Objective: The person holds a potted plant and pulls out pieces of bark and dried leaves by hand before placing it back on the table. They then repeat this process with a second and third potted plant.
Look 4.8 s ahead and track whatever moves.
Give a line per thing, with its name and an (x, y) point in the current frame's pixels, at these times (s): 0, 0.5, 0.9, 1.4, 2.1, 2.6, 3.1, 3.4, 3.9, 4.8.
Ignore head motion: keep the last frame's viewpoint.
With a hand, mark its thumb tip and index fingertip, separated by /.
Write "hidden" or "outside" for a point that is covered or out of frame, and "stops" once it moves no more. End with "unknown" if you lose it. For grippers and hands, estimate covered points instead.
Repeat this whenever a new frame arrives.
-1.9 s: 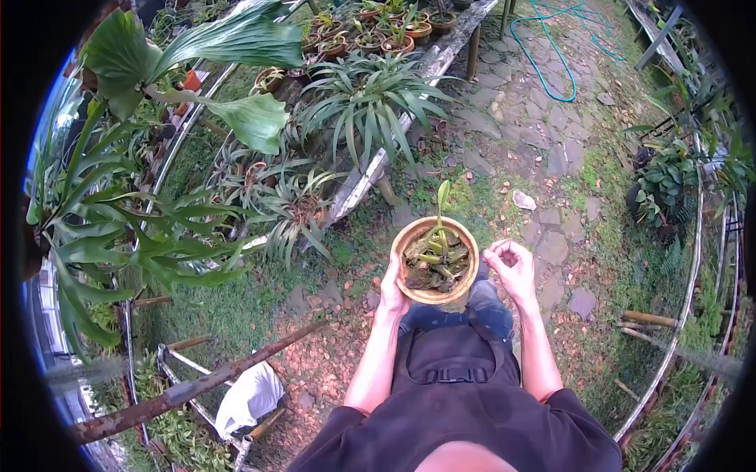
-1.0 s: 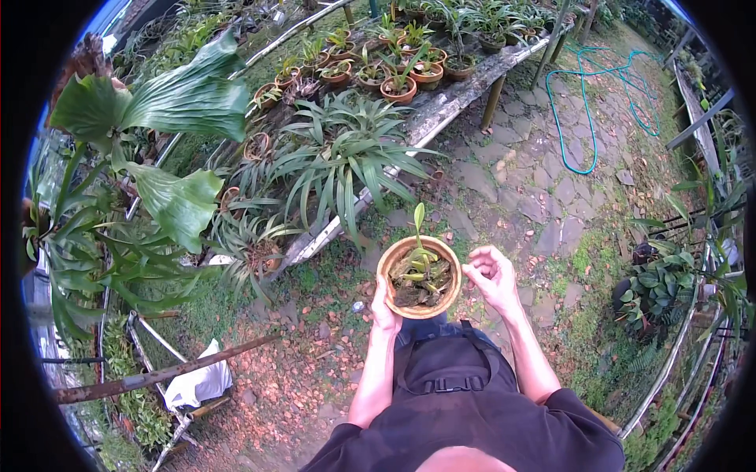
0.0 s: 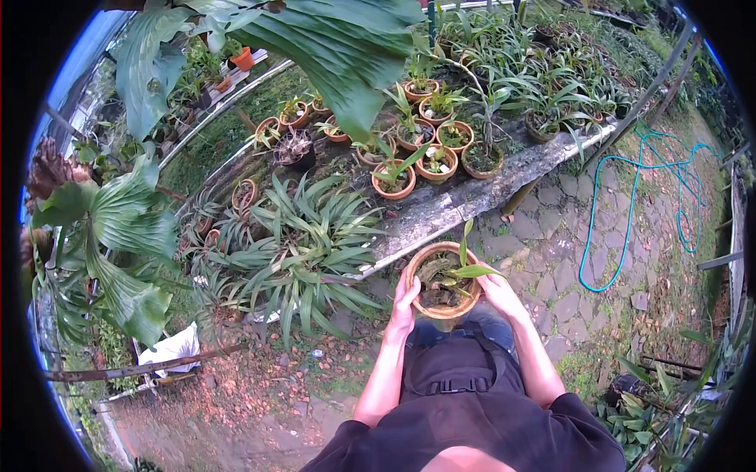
small terracotta pot with short orchid: (445, 280) (450, 239) (437, 218) (410, 240) (415, 227) (406, 227) (394, 229) (397, 231) (404, 252) (396, 214)
terracotta pot with long-leaved orchid: (393, 179) (393, 179) (393, 179) (393, 179) (393, 179) (393, 179) (393, 179) (395, 184) (422, 175) (469, 182)
left hand: (416, 278)/(417, 260) (421, 235)/(422, 226) (406, 209)/(406, 209) (381, 245)/(379, 238) (388, 228)/(386, 224) (390, 232)/(383, 225) (387, 238)/(379, 234) (391, 239)/(382, 235) (389, 242)/(383, 238) (391, 223)/(382, 221)
right hand: (477, 274)/(471, 267) (473, 218)/(463, 217) (457, 197)/(450, 202) (422, 211)/(417, 213) (430, 215)/(427, 214) (422, 202)/(420, 204) (401, 188)/(406, 183) (409, 188)/(407, 189) (441, 178)/(437, 174) (490, 192)/(490, 184)

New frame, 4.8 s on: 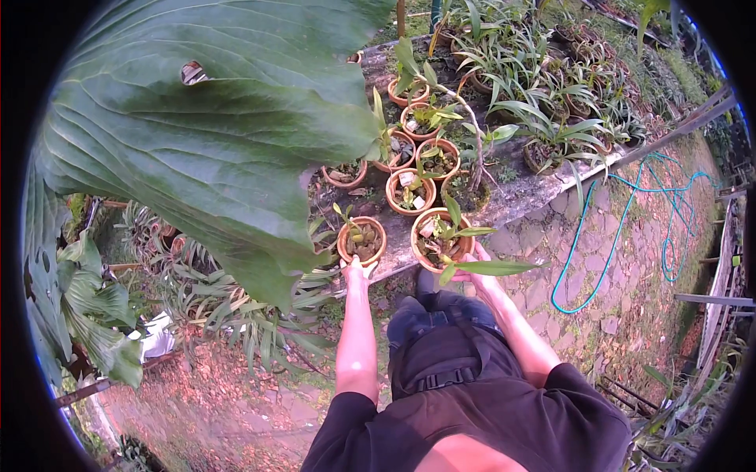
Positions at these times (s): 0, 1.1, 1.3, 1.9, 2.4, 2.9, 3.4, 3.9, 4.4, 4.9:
terracotta pot with long-leaved orchid: (442, 240) (436, 265) (429, 268) (458, 276) (477, 276) (461, 277) (474, 281) (492, 299) (494, 298) (479, 298)
left hand: (355, 254)/(346, 249) (387, 272)/(406, 252) (382, 267)/(397, 248) (412, 284)/(407, 263) (435, 282)/(424, 262) (404, 294)/(417, 267) (410, 304)/(420, 266) (447, 311)/(437, 280) (449, 309)/(441, 281) (419, 322)/(432, 290)
right hand: (465, 254)/(467, 238) (459, 286)/(469, 262) (458, 292)/(466, 262) (479, 258)/(472, 249) (492, 252)/(487, 244) (558, 232)/(556, 229) (525, 275)/(519, 260) (509, 279)/(505, 268) (510, 278)/(501, 262) (566, 256)/(566, 252)

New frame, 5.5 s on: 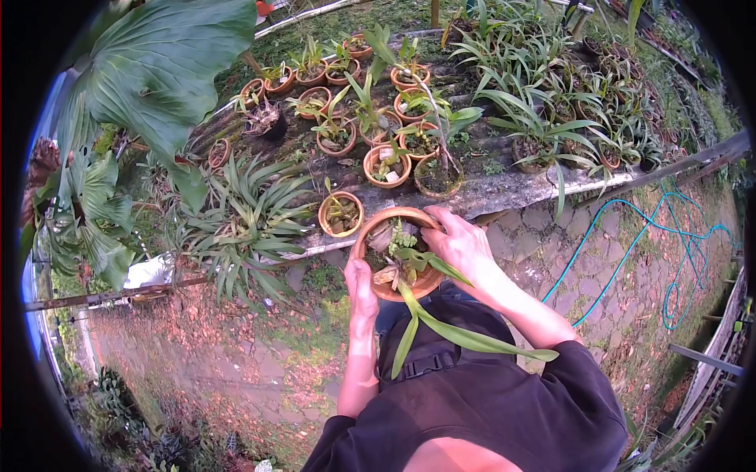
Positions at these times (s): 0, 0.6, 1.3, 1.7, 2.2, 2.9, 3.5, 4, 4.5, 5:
left hand: (354, 258)/(364, 235) (360, 257)/(370, 238) (343, 257)/(362, 230) (343, 263)/(362, 232) (346, 277)/(361, 238) (343, 291)/(352, 248) (352, 293)/(357, 245) (353, 290)/(358, 244) (354, 283)/(362, 241) (369, 275)/(369, 237)
right hand: (434, 249)/(431, 235) (434, 242)/(425, 209) (481, 228)/(482, 226) (514, 239)/(514, 237) (450, 254)/(455, 237) (432, 249)/(438, 224) (431, 246)/(439, 223) (442, 255)/(446, 225) (451, 241)/(457, 224) (429, 251)/(418, 234)

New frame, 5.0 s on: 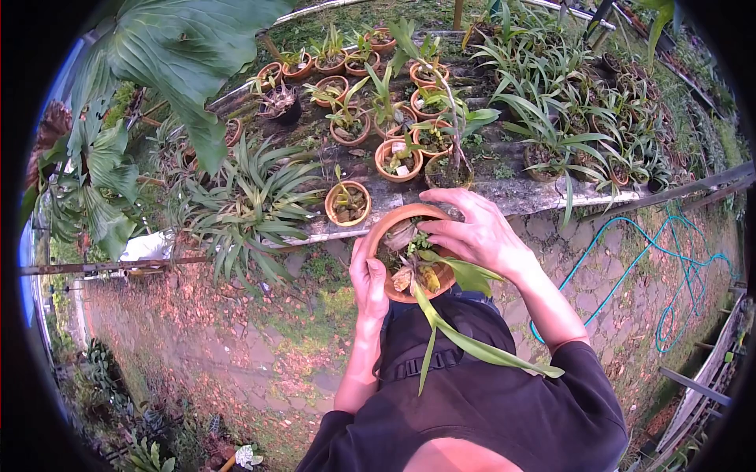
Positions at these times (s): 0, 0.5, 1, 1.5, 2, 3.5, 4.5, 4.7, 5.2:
terracotta pot with long-leaved orchid: (412, 251) (414, 251) (423, 254) (422, 251) (414, 245) (419, 247) (414, 238) (425, 240) (430, 248)
left hand: (376, 262)/(378, 225) (374, 251)/(378, 222) (400, 245)/(395, 223) (387, 240)/(392, 221) (368, 240)/(377, 215) (382, 237)/(385, 216) (368, 232)/(377, 210) (397, 235)/(392, 208) (409, 242)/(397, 217)
right hand: (438, 243)/(429, 224) (439, 236)/(433, 219) (415, 238)/(416, 218) (438, 220)/(440, 216) (502, 259)/(510, 244) (448, 231)/(432, 210) (508, 240)/(507, 227) (484, 222)/(478, 211) (434, 235)/(426, 218)

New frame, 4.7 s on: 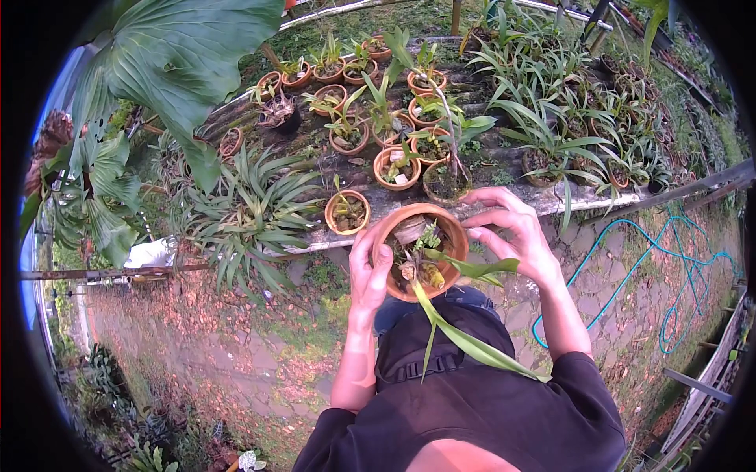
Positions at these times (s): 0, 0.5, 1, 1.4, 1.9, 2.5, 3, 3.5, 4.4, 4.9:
terracotta pot with long-leaved orchid: (419, 251) (424, 259) (427, 256) (430, 257) (432, 259) (433, 257) (438, 261) (411, 230) (415, 244) (406, 235)
left hand: (390, 247)/(387, 219) (403, 254)/(392, 228) (408, 250)/(395, 226) (409, 248)/(400, 225) (416, 247)/(404, 226) (416, 245)/(405, 225) (407, 242)/(415, 229) (368, 235)/(378, 223) (362, 241)/(379, 223) (381, 254)/(367, 233)
right hand: (476, 233)/(470, 222) (427, 247)/(419, 230) (431, 245)/(418, 230) (434, 237)/(420, 228) (432, 241)/(423, 228) (434, 244)/(419, 232) (436, 241)/(423, 227) (469, 219)/(451, 209) (452, 207)/(442, 197) (429, 248)/(434, 238)

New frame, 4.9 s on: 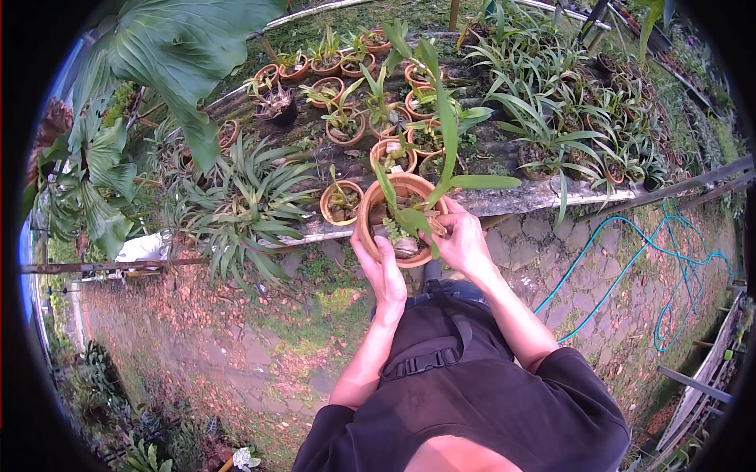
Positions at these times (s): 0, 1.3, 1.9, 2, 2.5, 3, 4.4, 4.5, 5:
terracotta pot with long-leaved orchid: (403, 219) (348, 240) (342, 260) (328, 261) (276, 252) (284, 260) (281, 261) stops
left hand: (378, 237)/(363, 218) (309, 257)/(316, 238) (307, 269)/(319, 255) (299, 272)/(307, 257) (251, 261)/(262, 250) (262, 275)/(269, 263) (254, 273)/(262, 264) stops
right hand: (426, 234)/(431, 223) (505, 265)/(514, 257) (393, 264)/(392, 251) (384, 258)/(387, 248) (365, 231)/(371, 228) (353, 217)/(363, 197) (364, 197)/(365, 190) (365, 200)/(365, 192) (359, 205)/(361, 206)

